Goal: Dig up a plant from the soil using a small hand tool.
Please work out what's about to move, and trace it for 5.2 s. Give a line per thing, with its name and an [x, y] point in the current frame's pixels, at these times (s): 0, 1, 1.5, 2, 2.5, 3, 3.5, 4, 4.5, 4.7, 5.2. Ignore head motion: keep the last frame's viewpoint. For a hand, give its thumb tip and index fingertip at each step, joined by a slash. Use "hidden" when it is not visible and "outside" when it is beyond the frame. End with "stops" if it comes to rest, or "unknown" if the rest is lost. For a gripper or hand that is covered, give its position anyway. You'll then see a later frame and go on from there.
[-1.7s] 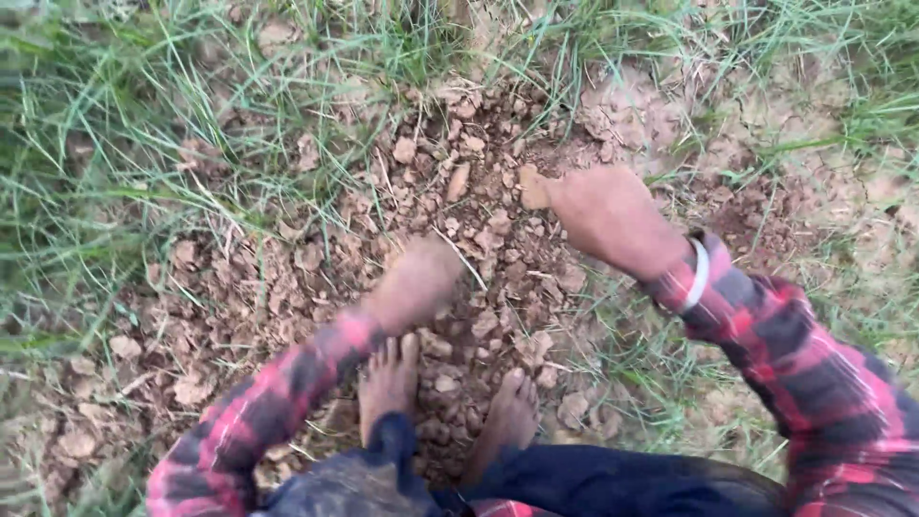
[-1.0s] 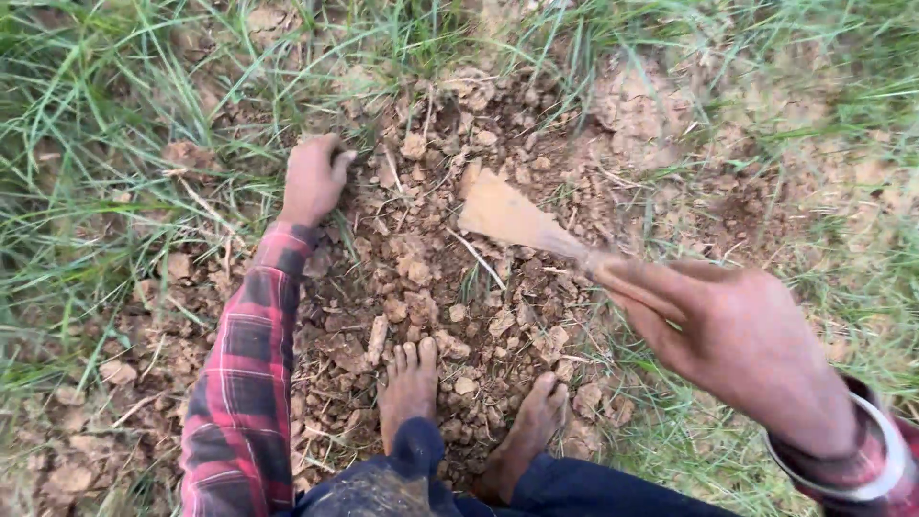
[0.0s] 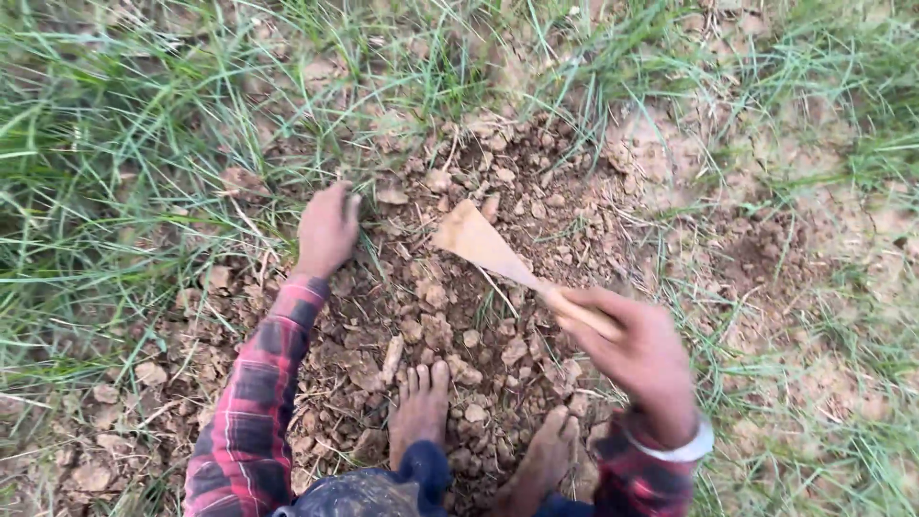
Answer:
wooden-handled hand trowel: [523, 276] [463, 244] [405, 245] [493, 245] [420, 244] [414, 200] [403, 204] [506, 233] [416, 181] [419, 204] [469, 221]
bunch of green grass: [353, 194] [336, 190] [349, 177] [331, 181] [304, 144] [360, 112] [360, 139] [285, 146] [391, 88] [391, 104] [323, 78]
left hand: [355, 196]/[346, 190] [336, 173]/[328, 177] [341, 210]/[335, 195] [329, 181]/[324, 183] [303, 145]/[297, 148] [349, 101]/[353, 79] [342, 158]/[343, 142] [264, 157]/[253, 157] [351, 125]/[338, 98] [344, 124]/[337, 114] [305, 124]/[292, 99]
right hand: [556, 320]/[556, 291] [492, 268]/[495, 249] [426, 276]/[425, 251] [505, 272]/[505, 247] [450, 287]/[455, 260] [430, 228]/[434, 209] [420, 248]/[424, 220] [551, 293]/[551, 257] [429, 209]/[434, 188] [427, 236]/[433, 213] [479, 239]/[485, 233]

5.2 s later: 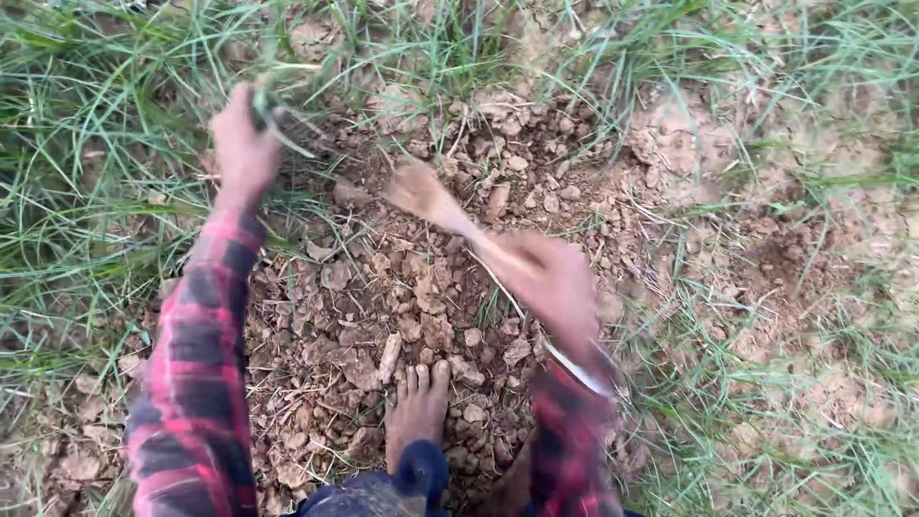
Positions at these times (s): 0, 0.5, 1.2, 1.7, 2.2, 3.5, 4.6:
wooden-handled hand trowel: [462, 227] [393, 224] [377, 241] [486, 270] [475, 263] [512, 215] [460, 242]
bunch of green grass: [270, 101] [314, 118] [249, 71] [284, 102] [263, 119] [285, 86] [265, 47]
left hand: [281, 110]/[266, 82] [300, 134]/[298, 114] [253, 90]/[236, 57] [289, 130]/[293, 104] [245, 130]/[252, 102] [287, 95]/[260, 66] [280, 72]/[256, 44]
right hand: [472, 248]/[479, 240] [415, 257]/[417, 236] [402, 274]/[402, 249] [528, 340]/[519, 296] [518, 327]/[514, 287] [540, 271]/[547, 241] [497, 294]/[499, 258]

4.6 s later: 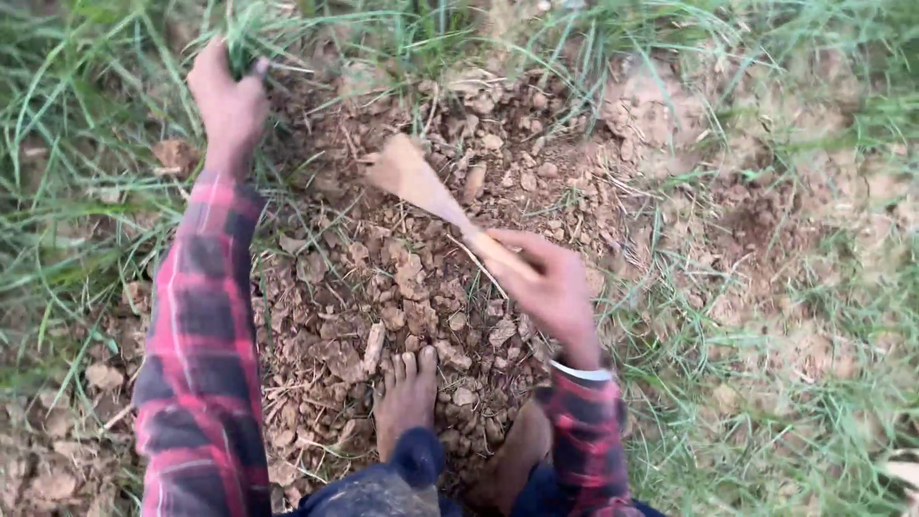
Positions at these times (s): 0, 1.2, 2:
wooden-handled hand trowel: [454, 217] [479, 169] [538, 219]
bunch of green grass: [250, 40] [461, 104] [455, 112]
left hand: [265, 65]/[241, 38] [429, 121]/[447, 104] [428, 109]/[438, 100]
right hand: [493, 265]/[492, 230] [480, 203]/[491, 177] [546, 259]/[560, 248]

